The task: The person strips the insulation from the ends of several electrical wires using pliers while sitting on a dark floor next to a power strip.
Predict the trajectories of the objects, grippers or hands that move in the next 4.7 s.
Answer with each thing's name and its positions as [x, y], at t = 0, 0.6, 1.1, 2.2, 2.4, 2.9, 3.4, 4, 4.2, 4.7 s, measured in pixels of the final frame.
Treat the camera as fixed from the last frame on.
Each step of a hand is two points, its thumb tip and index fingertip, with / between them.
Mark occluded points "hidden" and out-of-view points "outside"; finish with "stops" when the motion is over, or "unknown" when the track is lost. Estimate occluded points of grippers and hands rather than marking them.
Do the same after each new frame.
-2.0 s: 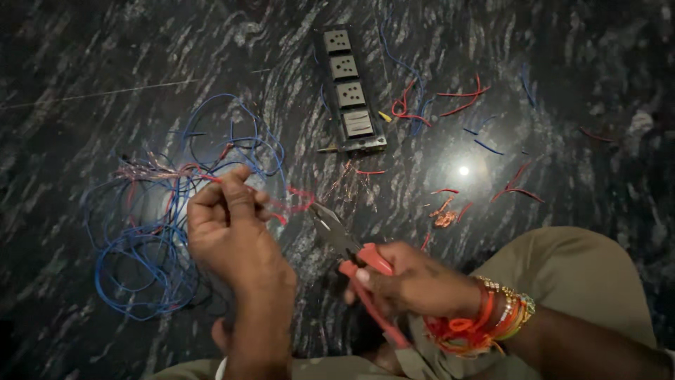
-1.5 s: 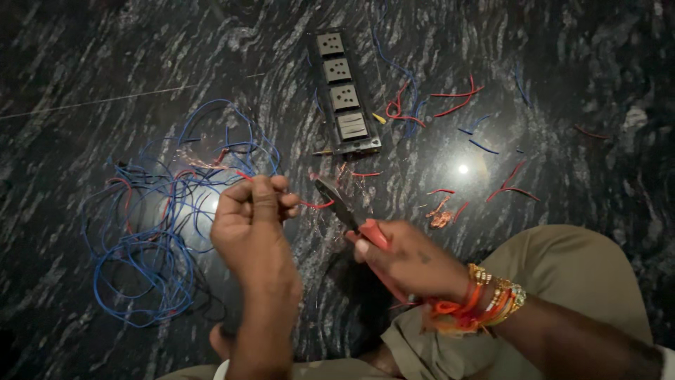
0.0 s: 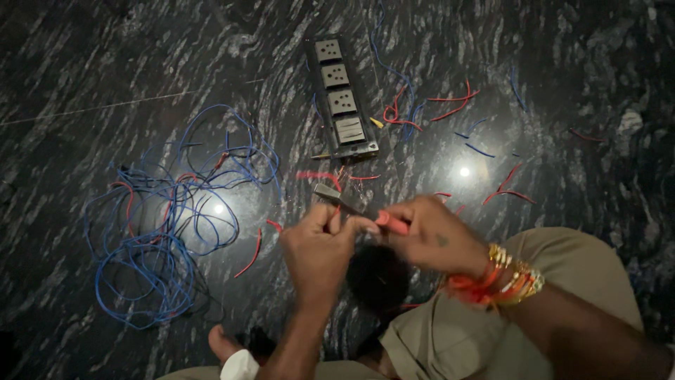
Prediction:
red-handled pliers: [369, 216] [382, 228] [374, 204] [366, 207] [371, 201] [369, 200] [373, 213] [387, 223] [391, 223] [427, 218]
red wire with stripped copper ends: [336, 209] [344, 215] [344, 204] [337, 196] [337, 195] [324, 184] [339, 207] [339, 214] [343, 215] [334, 223]
left hand: [363, 214]/[334, 233] [355, 219]/[338, 235] [365, 218]/[336, 222] [332, 210]/[335, 203] [366, 215]/[335, 216] [340, 186]/[324, 160] [378, 215]/[338, 231] [383, 222]/[347, 236] [390, 219]/[350, 236] [376, 205]/[343, 248]
right hand: [380, 240]/[390, 248] [377, 250]/[390, 267] [385, 234]/[369, 227] [377, 221]/[380, 217] [382, 218]/[387, 218] [368, 218]/[383, 226] [382, 228]/[393, 234] [382, 241]/[393, 258] [383, 247]/[384, 250] [451, 197]/[429, 208]

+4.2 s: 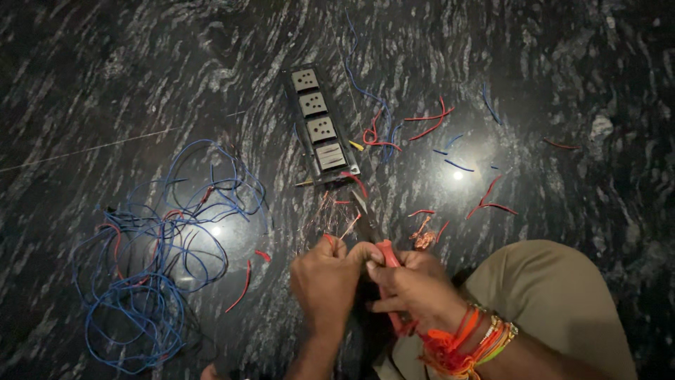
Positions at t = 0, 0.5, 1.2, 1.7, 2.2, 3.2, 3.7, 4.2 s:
red-handled pliers: [381, 245] [417, 238] [414, 191] [439, 173] [471, 155] [418, 182] [404, 188] [376, 211]
red wire with stripped copper ends: [331, 241] [322, 250] [317, 216] [351, 193] [365, 224] [373, 251] [369, 264] [327, 243]
left hand: [378, 243]/[340, 262] [364, 229]/[333, 274] [321, 210]/[334, 191] [349, 214]/[370, 212] [305, 296]/[311, 281] [379, 270]/[371, 265] [369, 258]/[363, 256] [304, 227]/[308, 226]
right hand: [373, 270]/[375, 273] [439, 216]/[418, 227] [391, 201]/[408, 199] [399, 188]/[406, 181] [429, 165]/[446, 156] [385, 197]/[390, 185] [371, 208]/[375, 195] [358, 239]/[357, 229]

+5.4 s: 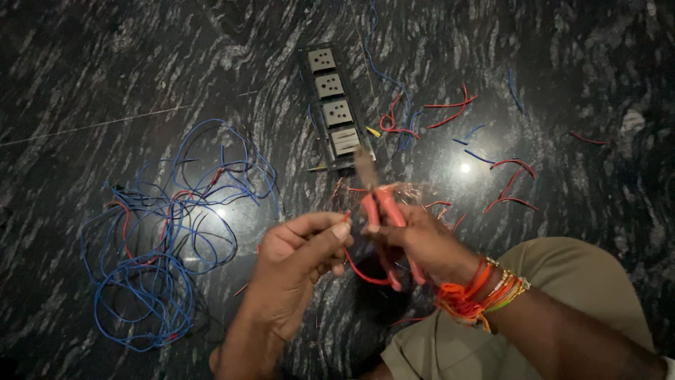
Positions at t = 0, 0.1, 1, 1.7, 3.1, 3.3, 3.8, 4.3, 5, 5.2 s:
red-handled pliers: [379, 203] [390, 193] [358, 214] stops
red wire with stripped copper ends: [350, 253] [348, 251] [303, 212] [303, 210] [304, 212] [305, 220] [313, 228] [316, 230] [322, 229] [324, 232]
left hand: [340, 231]/[347, 222] [341, 233]/[347, 227] [310, 208]/[302, 205] [309, 207]/[301, 205] [310, 205]/[301, 205] [308, 204]/[299, 204] [307, 203]/[299, 205] [307, 203]/[300, 205] [314, 205]/[306, 204] [317, 205]/[309, 204]
right hand: [368, 235]/[362, 237] [380, 223]/[370, 213] [361, 244]/[358, 237] [360, 237]/[353, 225] [362, 239]/[356, 221] [362, 238]/[356, 221] [363, 239]/[358, 224] [366, 234]/[360, 226] [366, 239]/[357, 230] [365, 237]/[358, 223]

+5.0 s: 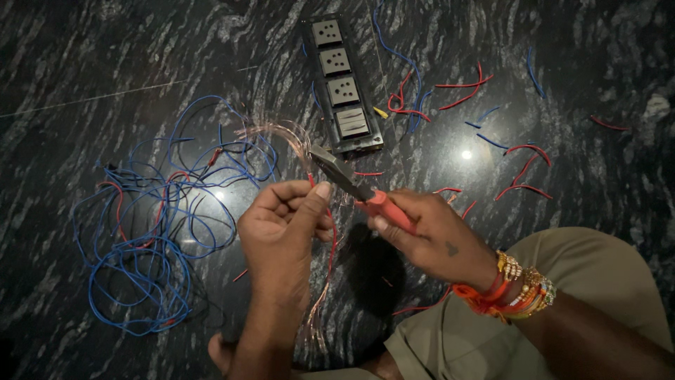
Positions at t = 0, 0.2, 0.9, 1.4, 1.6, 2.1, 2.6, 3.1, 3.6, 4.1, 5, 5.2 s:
red-handled pliers: [370, 196] [370, 196] [438, 150] [386, 194] [384, 197] [384, 197] [399, 177] [493, 122] [412, 180] [402, 200] [382, 198] [382, 199]
red wire with stripped copper ends: [329, 213] [332, 216] [359, 238] [349, 230] [349, 227] [344, 225] [357, 235] [284, 224] [280, 215] [287, 214] [326, 222] [327, 222]
left hand: [322, 189]/[313, 187] [325, 189]/[316, 187] [358, 213]/[352, 211] [344, 203]/[336, 202] [343, 200]/[335, 199] [339, 200]/[330, 198] [358, 210]/[350, 208] [287, 218]/[283, 215] [268, 179]/[260, 181] [277, 180]/[268, 180] [328, 194]/[321, 193] [330, 195]/[322, 195]
right hand: [375, 225]/[366, 215] [374, 223]/[367, 208] [433, 160]/[421, 162] [391, 212]/[379, 218] [388, 216]/[378, 221] [385, 219]/[371, 218] [394, 202]/[389, 194] [477, 133]/[470, 136] [418, 196]/[414, 219] [404, 220]/[394, 223] [392, 226]/[375, 212] [393, 227]/[377, 214]

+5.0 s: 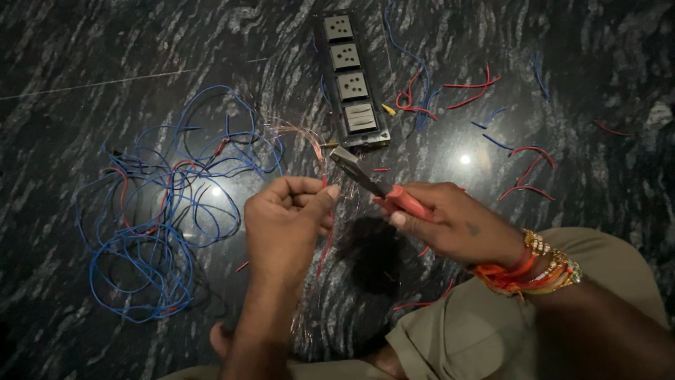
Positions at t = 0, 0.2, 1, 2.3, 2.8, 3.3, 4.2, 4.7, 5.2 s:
red-handled pliers: [386, 194] [386, 196] [386, 197] [392, 190] [387, 201] [391, 200] [387, 211] [387, 207] [402, 181]
red wire with stripped copper ends: [330, 216] [331, 217] [333, 217] [332, 217] [334, 218] [334, 217] [335, 219] [334, 218] [343, 226]
left hand: [333, 189]/[326, 188] [335, 190]/[327, 190] [336, 190]/[328, 190] [335, 190]/[327, 191] [337, 191]/[329, 190] [337, 191]/[329, 190] [339, 192]/[331, 192] [338, 193]/[330, 193] [344, 196]/[336, 199]
right hand: [395, 221]/[378, 208] [396, 223]/[380, 210] [391, 224]/[376, 222] [394, 207]/[384, 217] [387, 223]/[380, 221] [388, 225]/[384, 228] [390, 227]/[393, 241] [386, 231]/[382, 235] [396, 202]/[396, 210]

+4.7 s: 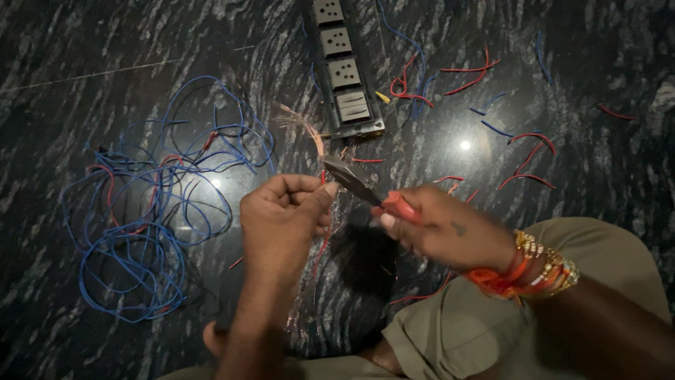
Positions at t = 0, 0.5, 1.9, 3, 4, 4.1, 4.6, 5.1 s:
red-handled pliers: [383, 203] [398, 175] [403, 182] [391, 194] [390, 199] [390, 202] [464, 137] [422, 171]
red wire with stripped copper ends: [328, 214] [337, 222] [316, 209] [328, 216] [326, 212] [326, 211] [315, 218] [280, 209]
left hand: [331, 189]/[323, 189] [338, 192]/[330, 195] [317, 179]/[309, 182] [334, 187]/[327, 188] [333, 185]/[324, 186] [334, 186]/[325, 187] [320, 190]/[314, 192] [268, 167]/[261, 172]
right hand: [381, 227]/[378, 230] [392, 197]/[393, 205] [402, 201]/[399, 206] [386, 216]/[395, 220] [384, 222]/[399, 235] [379, 227]/[404, 235] [433, 155]/[454, 172] [412, 197]/[432, 198]

